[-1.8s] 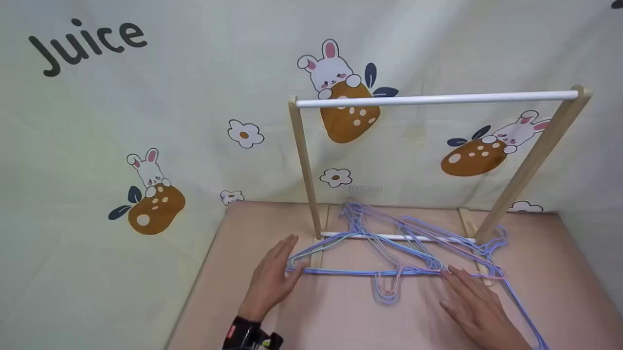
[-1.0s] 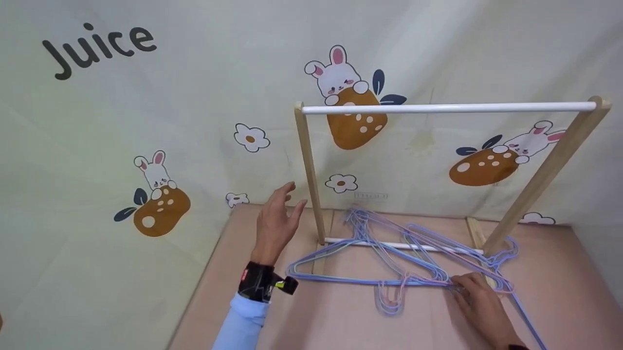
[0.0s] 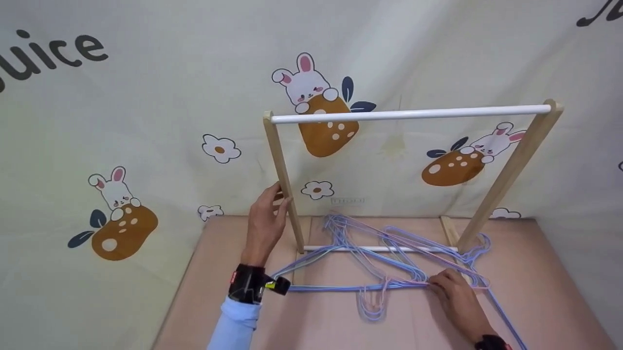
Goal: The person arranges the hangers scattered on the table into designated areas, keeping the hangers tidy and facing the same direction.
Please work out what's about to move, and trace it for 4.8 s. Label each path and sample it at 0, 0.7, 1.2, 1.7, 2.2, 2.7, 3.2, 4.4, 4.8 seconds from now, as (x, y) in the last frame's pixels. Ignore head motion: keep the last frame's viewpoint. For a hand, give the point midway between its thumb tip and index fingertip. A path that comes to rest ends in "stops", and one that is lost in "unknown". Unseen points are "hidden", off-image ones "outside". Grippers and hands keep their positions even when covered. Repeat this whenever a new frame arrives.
pink wire hanger: (400, 267) (404, 261) (423, 254) (437, 251) (447, 249) (463, 239) (479, 221) hidden hidden
right hand: (425, 288) (442, 279) (464, 273) (482, 272) (497, 267) (519, 255) (552, 242) unknown

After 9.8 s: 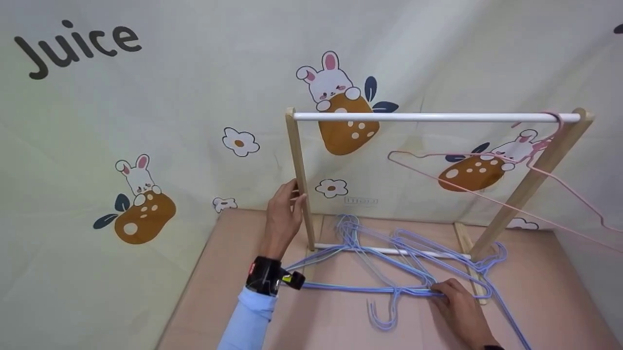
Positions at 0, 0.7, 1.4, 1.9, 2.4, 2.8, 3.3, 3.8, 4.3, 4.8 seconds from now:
blue wire hanger: (407, 273) (408, 273) (411, 273) (414, 273) (418, 272) (423, 271) (428, 267) (436, 264) (444, 260) (452, 253)
right hand: (428, 298) (430, 298) (435, 300) (441, 296) (448, 293) (452, 292) (462, 286) (473, 283) (485, 276) (496, 266)

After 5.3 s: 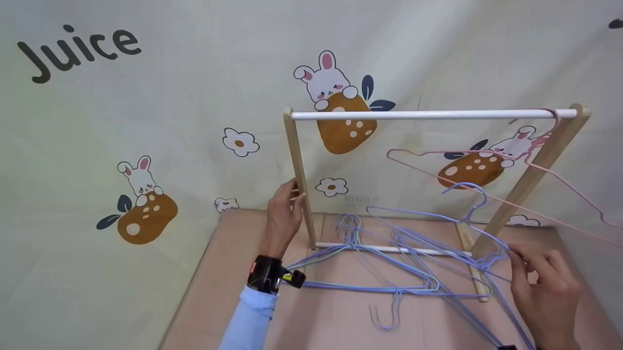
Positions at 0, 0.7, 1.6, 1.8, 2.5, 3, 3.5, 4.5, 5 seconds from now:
blue wire hanger: (460, 239) (468, 236) (475, 229) (475, 228) (480, 219) (485, 213) (502, 205) (516, 190) (500, 192)
right hand: (509, 252) (520, 250) (530, 243) (533, 239) (543, 230) (546, 225) (564, 216) (570, 201) (551, 206)

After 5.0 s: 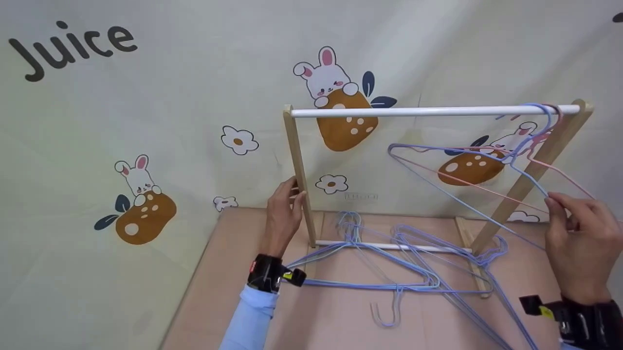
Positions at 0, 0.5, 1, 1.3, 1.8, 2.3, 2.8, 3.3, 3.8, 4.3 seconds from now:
right hand: (553, 202) (560, 205) (552, 212) (509, 223) (443, 253) (423, 271) (424, 286) (446, 291) (451, 296) (453, 298)

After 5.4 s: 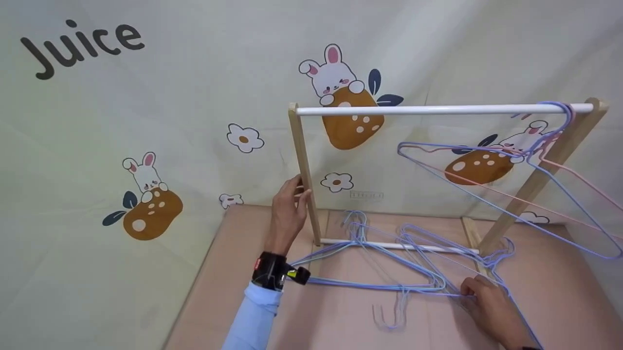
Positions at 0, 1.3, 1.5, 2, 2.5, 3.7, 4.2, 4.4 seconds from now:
blue wire hanger: (415, 272) (417, 266) (418, 264) (420, 260) (424, 255) (432, 249) (444, 240) (457, 233)
right hand: (461, 301) (462, 292) (463, 291) (467, 284) (476, 282) (490, 275) (505, 265) (520, 260)

